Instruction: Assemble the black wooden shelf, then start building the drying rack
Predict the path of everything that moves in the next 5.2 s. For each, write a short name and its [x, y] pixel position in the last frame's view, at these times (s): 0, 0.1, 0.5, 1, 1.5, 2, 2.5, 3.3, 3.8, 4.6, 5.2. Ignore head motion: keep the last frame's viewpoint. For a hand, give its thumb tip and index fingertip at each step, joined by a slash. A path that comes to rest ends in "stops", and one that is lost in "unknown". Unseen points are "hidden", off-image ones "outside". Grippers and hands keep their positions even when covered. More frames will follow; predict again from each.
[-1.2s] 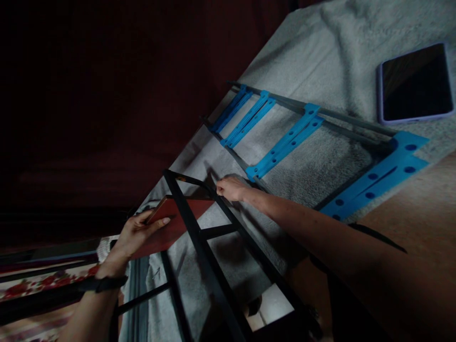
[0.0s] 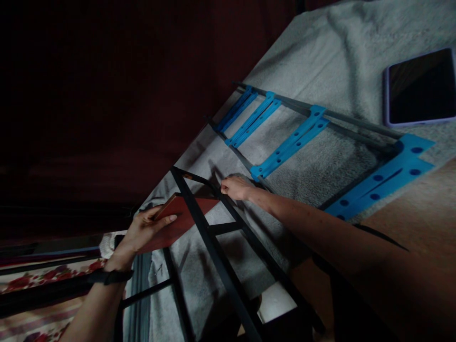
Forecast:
black metal shelf side frame: [226, 228] [226, 228] [225, 228] [229, 227] [230, 225] [231, 225] [233, 223] [231, 225] [226, 231] [214, 239] [215, 238]
left hand: [178, 218]/[175, 213] [178, 218]/[175, 213] [178, 217]/[175, 214] [183, 219]/[181, 214] [182, 217]/[182, 202] [200, 200]/[199, 187] [196, 199]/[192, 181] [192, 202]/[190, 176] [185, 199]/[181, 196] [181, 203]/[175, 201] [183, 202]/[177, 200]
right hand: [223, 190]/[223, 193] [223, 191]/[222, 193] [223, 190]/[223, 194] [225, 193]/[224, 196] [226, 196]/[224, 197] [226, 193]/[224, 194] [227, 193]/[226, 195] [221, 194]/[225, 195] [220, 197]/[221, 202] stops

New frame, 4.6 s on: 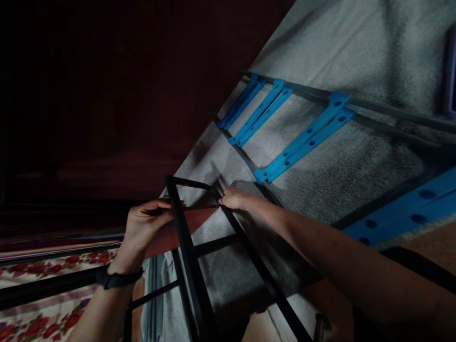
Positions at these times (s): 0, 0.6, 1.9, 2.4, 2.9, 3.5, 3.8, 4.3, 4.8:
red-brown wooden shelf panel: [171, 231] [170, 231] [168, 233] [165, 238] [155, 248] stops
black metal shelf side frame: [216, 245] [217, 245] hidden hidden [233, 232] [236, 230] [238, 230] [238, 227] [237, 225]

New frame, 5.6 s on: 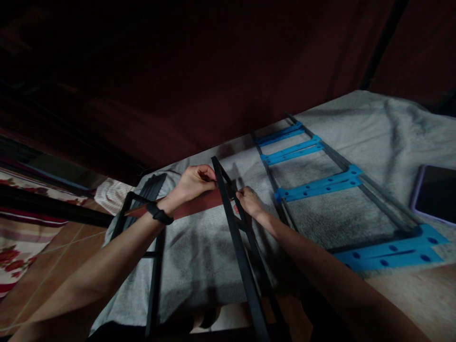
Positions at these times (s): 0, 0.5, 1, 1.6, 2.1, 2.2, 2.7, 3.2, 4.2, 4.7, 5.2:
red-brown wooden shelf panel: [190, 205] [191, 207] [191, 208] [190, 209] [191, 209] [191, 209] [189, 211] [175, 219] [172, 215] [174, 213] [178, 209]
black metal shelf side frame: [241, 225] [244, 228] [245, 229] [245, 230] [246, 231] [246, 231] [253, 243] [253, 241] [242, 236] [239, 235] [248, 224]
black metal shelf side frame: [148, 255] [148, 255] [148, 255] [148, 255] [148, 255] [148, 255] [148, 255] [148, 255] [124, 282] [127, 275] [131, 260]
left hand: [218, 186]/[215, 181] [222, 188]/[218, 183] [224, 189]/[219, 183] [225, 190]/[218, 184] [226, 189]/[219, 184] [226, 190]/[219, 184] [226, 190]/[222, 185] [185, 208]/[186, 183] [119, 227]/[128, 207] [127, 221]/[135, 209] [133, 216]/[139, 209]
right hand: [237, 193]/[234, 196] [240, 198]/[238, 201] [240, 195]/[238, 202] [241, 199]/[239, 202] [241, 196]/[239, 201] [240, 198]/[240, 200] [243, 200]/[246, 202] [243, 194]/[246, 197] [222, 189]/[219, 189] [218, 185]/[220, 182] [222, 183]/[228, 169]

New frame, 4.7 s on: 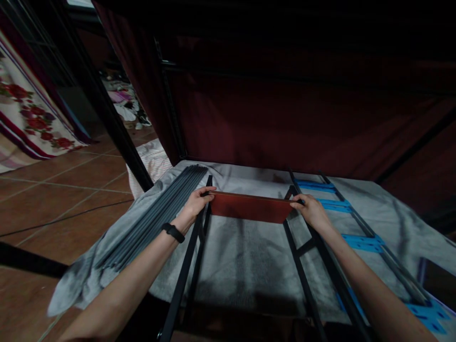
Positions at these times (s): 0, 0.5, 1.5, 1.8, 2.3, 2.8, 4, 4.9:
red-brown wooden shelf panel: [250, 208] [249, 206] [249, 207] [247, 206] [250, 209] [247, 208] [272, 205] [266, 205]
black metal shelf side frame: [197, 242] [203, 231] [199, 233] [197, 236] [206, 228] stops
right hand: [293, 202]/[292, 201] [289, 202]/[294, 193] [284, 206]/[291, 193] [285, 205]/[287, 193] [284, 205]/[287, 196] [290, 198]/[292, 187] [318, 195]/[307, 196] [303, 199]/[297, 197]

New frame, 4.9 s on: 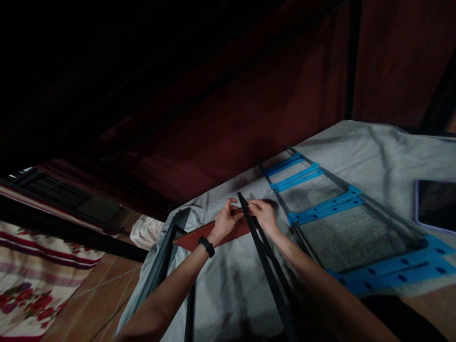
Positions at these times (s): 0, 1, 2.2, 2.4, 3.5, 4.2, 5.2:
left hand: [243, 214]/[241, 203] [243, 216]/[245, 214] stops

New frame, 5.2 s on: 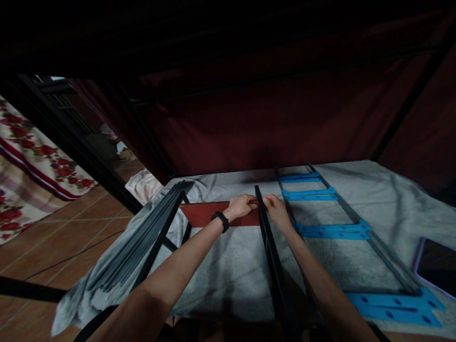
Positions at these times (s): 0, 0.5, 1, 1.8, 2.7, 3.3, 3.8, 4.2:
red-brown wooden shelf panel: [217, 213] [217, 212] [219, 212] [220, 210] [216, 221] [197, 222] [201, 221] [205, 220]
black metal shelf side frame: [170, 245] [170, 245] [170, 245] [170, 245] [170, 245] [176, 254] stops
left hand: [256, 206]/[257, 205] [256, 205]/[257, 205] [256, 206]/[256, 205] [256, 206]/[256, 205] [222, 203]/[229, 195] [169, 216]/[174, 208] [174, 219]/[176, 205] [173, 217]/[180, 205]
right hand: [264, 199]/[262, 201] [265, 200]/[263, 204] [266, 199]/[265, 207] [264, 221]/[265, 225] [279, 222]/[278, 221] [199, 210]/[198, 204] [189, 212]/[192, 212] [193, 210]/[194, 211]

